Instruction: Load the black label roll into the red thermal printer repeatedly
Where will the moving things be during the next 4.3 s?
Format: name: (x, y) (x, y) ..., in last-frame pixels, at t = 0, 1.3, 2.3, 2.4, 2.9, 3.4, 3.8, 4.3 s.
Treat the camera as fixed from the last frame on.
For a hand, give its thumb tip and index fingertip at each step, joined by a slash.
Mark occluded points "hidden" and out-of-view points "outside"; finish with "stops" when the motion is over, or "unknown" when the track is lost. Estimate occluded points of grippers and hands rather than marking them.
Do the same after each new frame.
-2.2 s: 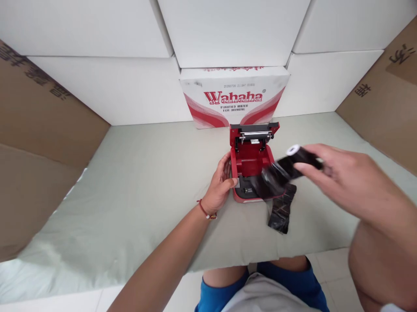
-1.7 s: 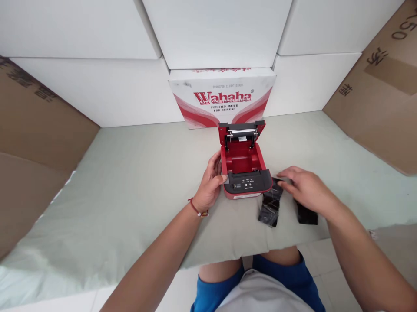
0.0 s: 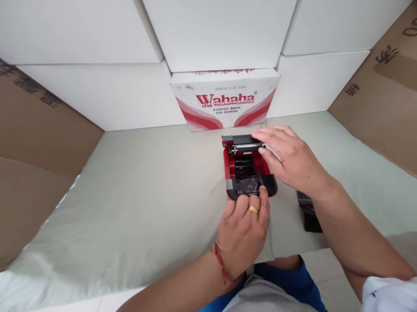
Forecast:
black label roll: (310, 214) (310, 214) (310, 214) (310, 214) (310, 214) (315, 207) (306, 198) (336, 219)
black label roll: (246, 175) (249, 185) (247, 176) (247, 174) (258, 172) (285, 224) stops
left hand: (257, 209)/(264, 188) (262, 222)/(264, 193) (231, 180)/(217, 152) (231, 180)/(221, 155) (230, 180)/(225, 157) (227, 180)/(225, 160) stops
right hand: (263, 147)/(248, 138) (271, 184)/(256, 174) (265, 184)/(253, 180) (252, 164)/(247, 163) (262, 167)/(258, 160) (298, 182)/(291, 178) (309, 181)/(301, 175) (312, 189)/(295, 174)

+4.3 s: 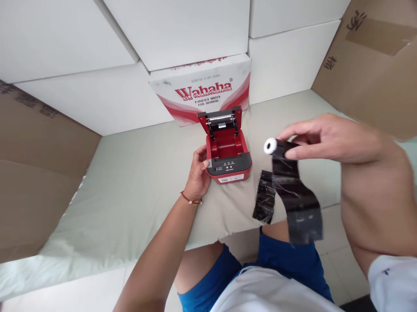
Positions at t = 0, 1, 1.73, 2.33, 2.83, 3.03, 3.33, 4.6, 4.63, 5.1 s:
black label roll: (290, 173) (224, 151) (229, 161) (224, 163) (228, 163) (224, 163) (224, 163) (224, 163) (224, 163) (224, 150)
left hand: (208, 160)/(208, 147) (223, 178)/(228, 165) (224, 181)/(232, 171) (223, 181)/(232, 171) (223, 181)/(235, 166) (218, 180)/(216, 165) (199, 164)/(195, 152) (213, 173)/(209, 159) (215, 175)/(213, 160) (213, 174)/(208, 162)
right hand: (272, 153)/(265, 146) (228, 144)/(223, 143) (234, 128)/(224, 137) (240, 157)/(239, 166) (238, 133)/(241, 143) (241, 148)/(241, 154) (242, 153)/(241, 160) (224, 122)/(219, 132) (222, 125)/(219, 135) (230, 142)/(228, 147)

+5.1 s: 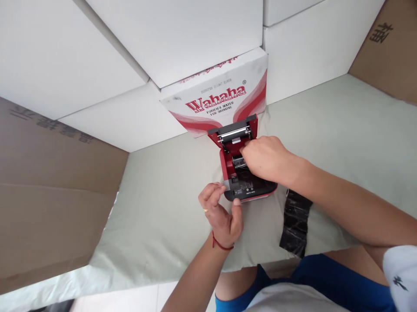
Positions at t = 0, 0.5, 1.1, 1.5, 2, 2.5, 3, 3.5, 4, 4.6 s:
black label roll: (242, 167) (240, 169) (311, 178) (323, 221) stops
black label roll: (296, 221) (296, 221) (296, 221) (293, 219) (253, 187) (240, 169) (238, 172) (244, 179) (249, 185) (248, 183)
left hand: (232, 197)/(225, 187) (234, 199)/(231, 188) (234, 198)/(229, 188) (233, 197)/(229, 188) (233, 209)/(226, 195) (247, 209)/(251, 190) (247, 203)/(255, 187) (262, 208)/(262, 188) (274, 214)/(267, 195) (239, 199)/(237, 179)
right hand: (248, 156)/(246, 161) (242, 161)/(241, 162) (309, 159)/(305, 152) (301, 189)/(294, 188) (268, 170)/(253, 161) (243, 156)/(240, 158) (228, 125)/(224, 126) (251, 146)/(231, 140) (269, 177)/(261, 180) (261, 173)/(254, 178)

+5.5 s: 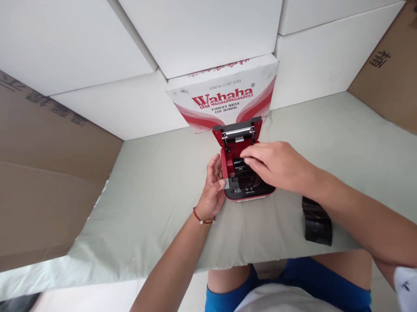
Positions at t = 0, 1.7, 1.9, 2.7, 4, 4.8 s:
black label roll: (317, 220) hidden (276, 187) (240, 173) (247, 184) (247, 184)
black label roll: (246, 172) (275, 218) stops
left hand: (226, 180)/(219, 154) (241, 204)/(252, 198) (240, 204)/(253, 197) (242, 204)/(252, 193) (232, 201)/(243, 191) (213, 184)/(228, 188)

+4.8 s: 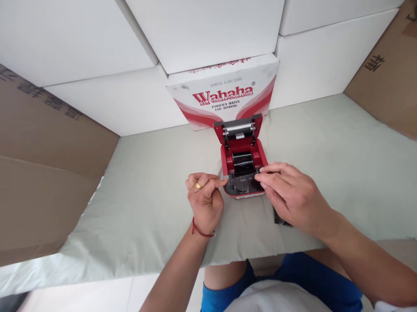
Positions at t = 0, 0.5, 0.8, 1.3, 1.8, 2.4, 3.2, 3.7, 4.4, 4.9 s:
black label roll: (244, 168) (242, 168) (241, 167) (318, 193) (316, 215) stops
black label roll: (280, 218) (280, 218) (280, 218) (280, 218) (287, 192) (241, 164) (244, 175) (245, 181) (248, 183) (248, 183)
left hand: (212, 180)/(227, 184) (216, 189)/(229, 179) (217, 189)/(230, 180) (216, 190)/(231, 181) (217, 190)/(231, 181) (234, 199)/(249, 187) (248, 211)/(256, 189) (254, 209)/(258, 189) (221, 172)/(214, 157) (227, 175)/(209, 146)

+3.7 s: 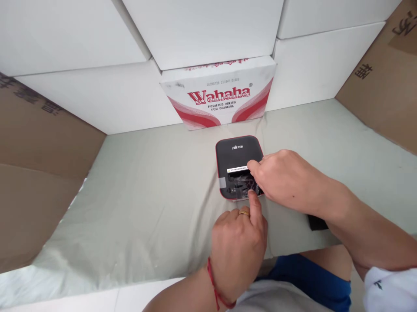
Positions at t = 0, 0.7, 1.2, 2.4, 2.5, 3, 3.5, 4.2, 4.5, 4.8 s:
black label roll: (317, 223) (317, 223) (317, 223) (317, 223) (317, 223) (314, 197) (311, 220) (237, 169) (236, 176) (241, 182)
black label roll: (242, 184) (246, 186) (246, 186) (280, 185) (285, 203) (277, 223) stops
left hand: (251, 212)/(255, 192) (218, 175)/(211, 159) (224, 177)/(206, 147) (215, 177)/(200, 194) (214, 174)/(199, 194) (211, 177)/(200, 194) (214, 190)/(219, 187) (243, 206)/(252, 197) (243, 205)/(255, 194) (241, 204)/(251, 194)
right hand: (263, 176)/(259, 180) (266, 197)/(249, 194) (261, 192)/(247, 195) (286, 172)/(282, 166) (288, 184)/(287, 183) (304, 172)/(295, 171) (290, 174)/(274, 166) (238, 156)/(233, 154) (242, 135)/(231, 133) (254, 144)/(243, 135)

